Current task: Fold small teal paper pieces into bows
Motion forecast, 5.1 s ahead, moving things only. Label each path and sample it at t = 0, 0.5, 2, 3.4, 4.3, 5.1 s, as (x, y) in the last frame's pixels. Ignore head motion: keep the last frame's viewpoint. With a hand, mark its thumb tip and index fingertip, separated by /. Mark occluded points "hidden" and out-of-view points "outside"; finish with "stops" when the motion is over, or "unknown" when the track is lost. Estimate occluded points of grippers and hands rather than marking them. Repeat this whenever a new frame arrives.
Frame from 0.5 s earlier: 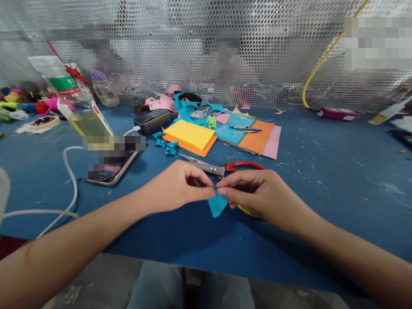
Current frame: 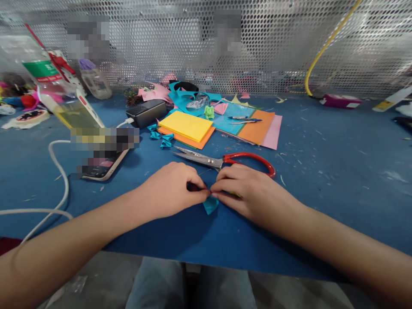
small teal paper piece: (210, 203) (211, 204) (211, 203) hidden (220, 172) (222, 180)
left hand: (208, 192)/(208, 197) (206, 194)/(205, 197) (206, 192)/(205, 196) (218, 178)/(217, 181) (214, 175)/(219, 178) (218, 177)/(221, 177)
right hand: (215, 192)/(211, 195) (216, 193)/(213, 195) (218, 192)/(214, 191) (226, 181)/(222, 182) (228, 176)/(224, 178) (228, 177)/(226, 181)

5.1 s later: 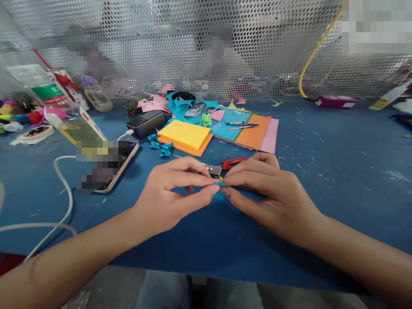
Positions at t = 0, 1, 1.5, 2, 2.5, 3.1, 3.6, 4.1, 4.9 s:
small teal paper piece: (220, 191) (220, 202) (221, 202) (224, 207) (225, 203) (223, 200) (221, 201) (220, 195) (221, 197)
left hand: (215, 188)/(219, 188) (216, 192)/(220, 193) (216, 195)/(219, 194) (218, 197)/(223, 199) (219, 197)/(222, 196) (217, 194)/(220, 194) (213, 192)/(217, 196) (214, 191)/(213, 192) (219, 194)/(213, 195)
right hand: (226, 187)/(224, 192) (225, 197)/(228, 205) (228, 196)/(230, 204) (226, 195)/(230, 205) (227, 192)/(231, 205) (227, 190)/(228, 200) (225, 190)/(225, 199) stops

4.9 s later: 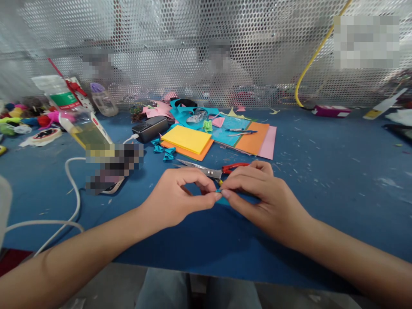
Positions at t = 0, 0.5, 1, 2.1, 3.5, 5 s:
small teal paper piece: (222, 197) (220, 194) (218, 192) (220, 185) (221, 188) (224, 186)
left hand: (220, 195)/(215, 195) (222, 194)/(220, 186) (220, 193)/(218, 193) (217, 189)/(217, 178) (211, 186)/(220, 187) (218, 193)/(220, 191)
right hand: (226, 189)/(226, 198) (226, 190)/(227, 198) (226, 191)/(225, 195) (227, 186)/(225, 189) (232, 188)/(225, 184) (227, 197)/(227, 197)

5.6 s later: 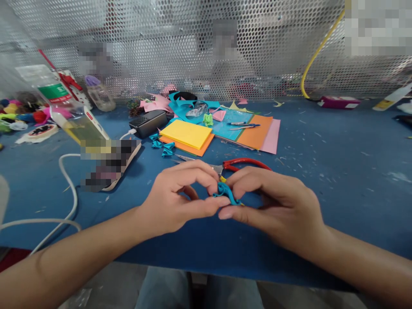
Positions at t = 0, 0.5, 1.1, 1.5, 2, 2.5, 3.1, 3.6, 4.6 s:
small teal paper piece: (226, 192) (224, 189) (225, 184) (228, 182) (227, 189) (223, 200) (221, 191) (180, 138) (108, 22)
left hand: (226, 202)/(215, 200) (229, 203)/(216, 197) (227, 202)/(226, 192) (221, 193)/(226, 188) (225, 201)/(224, 196) (231, 215)/(217, 205) (221, 200)/(213, 193) (180, 145)/(179, 141) (99, 13)/(114, 32)
right hand: (220, 216)/(236, 206) (230, 193)/(232, 200) (232, 191)/(236, 188) (232, 193)/(239, 196) (237, 198)/(242, 190) (240, 205)/(236, 211) (233, 200)/(227, 197) (235, 165)/(234, 153) (212, 180)/(205, 169)

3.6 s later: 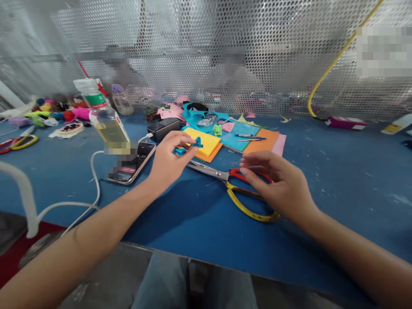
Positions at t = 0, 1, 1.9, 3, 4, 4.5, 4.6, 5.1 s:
small teal paper piece: (196, 143) (152, 52) (197, 153) (213, 157) (215, 161) (213, 164) stops
scissors with red and yellow handles: (230, 177) (227, 178) (259, 155) stops
left hand: (195, 149)/(194, 146) (147, 47)/(154, 58) (204, 153)/(204, 156) (206, 163)/(211, 155) (210, 163)/(212, 151) (208, 164)/(211, 161) (209, 165)/(212, 162) (214, 161)/(213, 149)
right hand: (242, 170)/(242, 159) (220, 183)/(214, 173) (236, 148)/(236, 144) (212, 160)/(211, 152) (221, 163)/(215, 159) (218, 162)/(219, 168) stops

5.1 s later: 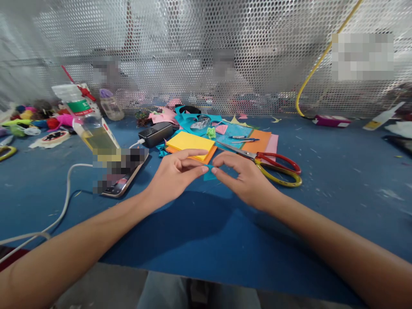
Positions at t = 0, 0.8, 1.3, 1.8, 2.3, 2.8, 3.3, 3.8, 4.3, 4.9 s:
small teal paper piece: (210, 173) (211, 170) (211, 174) (211, 178) (210, 176) (210, 176) (213, 167) (218, 174) (213, 171) (212, 174)
folded teal paper piece: (173, 157) (173, 157) (173, 157) (171, 161) (178, 171) (181, 177) (201, 167) (213, 173) (211, 175) (211, 178)
left hand: (209, 168)/(208, 155) (207, 172)/(208, 165) (183, 147)/(182, 138) (165, 164)/(176, 162) (174, 171)/(179, 170) (182, 180)/(182, 178) (199, 171)/(200, 160) (215, 176)/(209, 171) (210, 172)/(207, 169) (211, 175)/(210, 174)

